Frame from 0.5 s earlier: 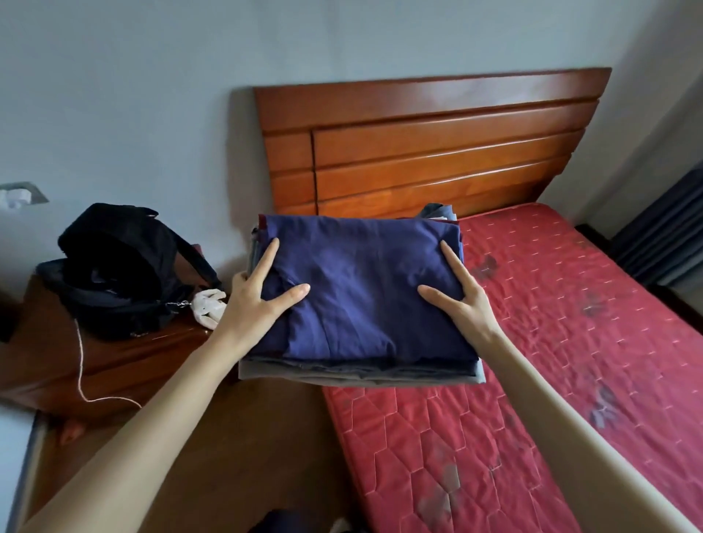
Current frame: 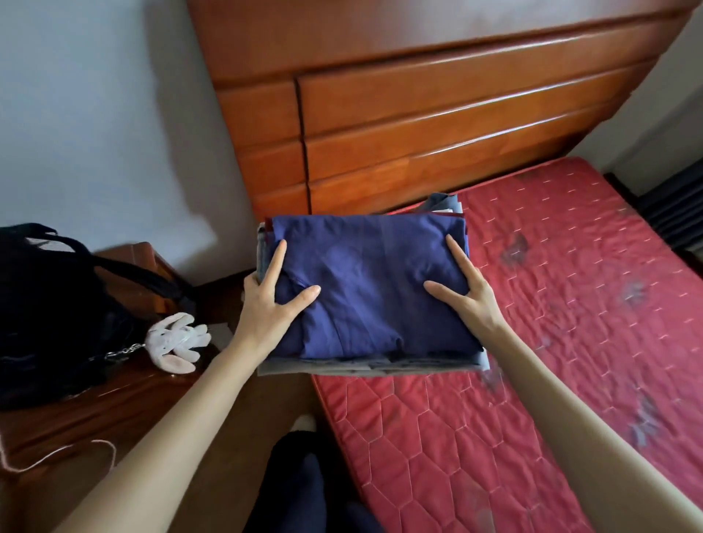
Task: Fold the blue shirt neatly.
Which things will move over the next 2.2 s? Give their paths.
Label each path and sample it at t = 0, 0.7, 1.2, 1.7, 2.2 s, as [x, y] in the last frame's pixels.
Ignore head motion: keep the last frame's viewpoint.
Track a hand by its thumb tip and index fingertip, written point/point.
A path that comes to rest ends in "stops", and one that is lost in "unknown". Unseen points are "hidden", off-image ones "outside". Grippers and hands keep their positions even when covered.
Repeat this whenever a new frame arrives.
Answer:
stack of folded clothes with blue shirt on top: [368, 290] [361, 317] [359, 321] stops
left hand: [319, 287]/[281, 237] [338, 323]/[309, 303] [340, 333]/[316, 312] [347, 325]/[340, 304] [348, 324]/[340, 303]
right hand: [424, 283]/[447, 235] [387, 301]/[391, 275] [388, 304]/[393, 281] [379, 315]/[380, 296] [380, 312]/[379, 291]

